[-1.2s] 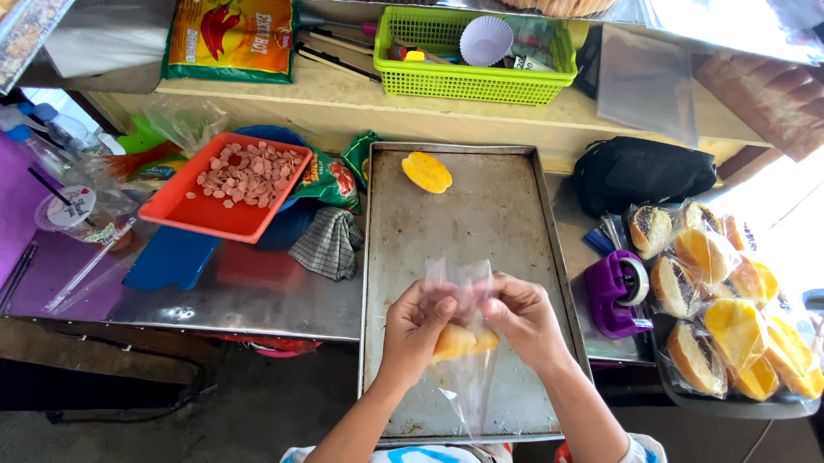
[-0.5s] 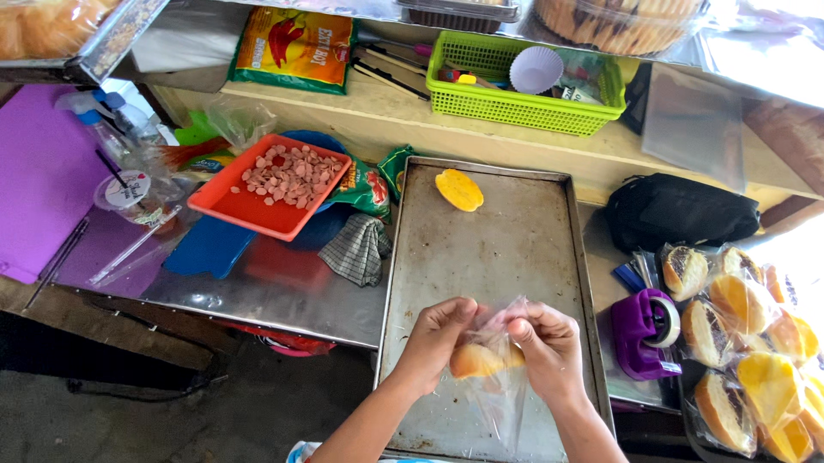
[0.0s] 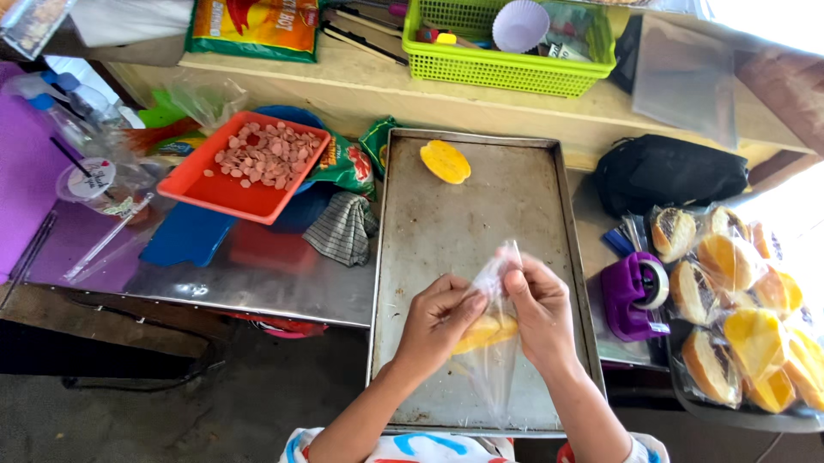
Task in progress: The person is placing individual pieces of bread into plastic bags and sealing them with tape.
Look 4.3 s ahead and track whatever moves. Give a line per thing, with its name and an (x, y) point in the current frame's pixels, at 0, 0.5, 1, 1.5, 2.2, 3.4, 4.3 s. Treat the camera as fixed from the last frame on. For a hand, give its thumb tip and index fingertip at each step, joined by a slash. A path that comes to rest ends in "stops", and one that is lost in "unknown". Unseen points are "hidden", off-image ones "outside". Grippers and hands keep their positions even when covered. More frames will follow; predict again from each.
yellow bread in clear plastic bag: (487, 332) (484, 349) (492, 383) (517, 406) (547, 375) (551, 391) (528, 406)
small piece of clear tape: hidden hidden hidden hidden (645, 332) (600, 354) hidden
left hand: (483, 299)/(489, 302) (479, 304)/(487, 296) (488, 336)/(483, 339) (510, 357)/(506, 361) (523, 331)/(519, 332) (529, 332)/(523, 344) (536, 332)/(537, 341)
right hand: (505, 272)/(498, 258) (498, 296)/(503, 257) (515, 314)/(513, 337) (538, 376)/(509, 387) (656, 315)/(637, 327) (635, 346)/(616, 372) (534, 418)/(523, 388)

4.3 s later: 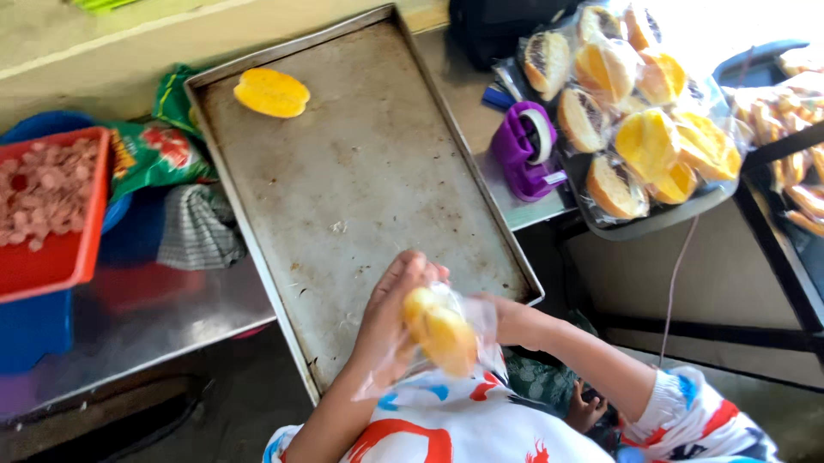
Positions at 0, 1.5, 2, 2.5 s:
yellow bread in clear plastic bag: (439, 332) (664, 70) hidden hidden
left hand: (414, 261)/(420, 269) (304, 281)/(306, 264) (231, 378)/(227, 359) (216, 346)/(211, 333)
right hand: (465, 323)/(450, 297) (542, 98)/(543, 23) unknown

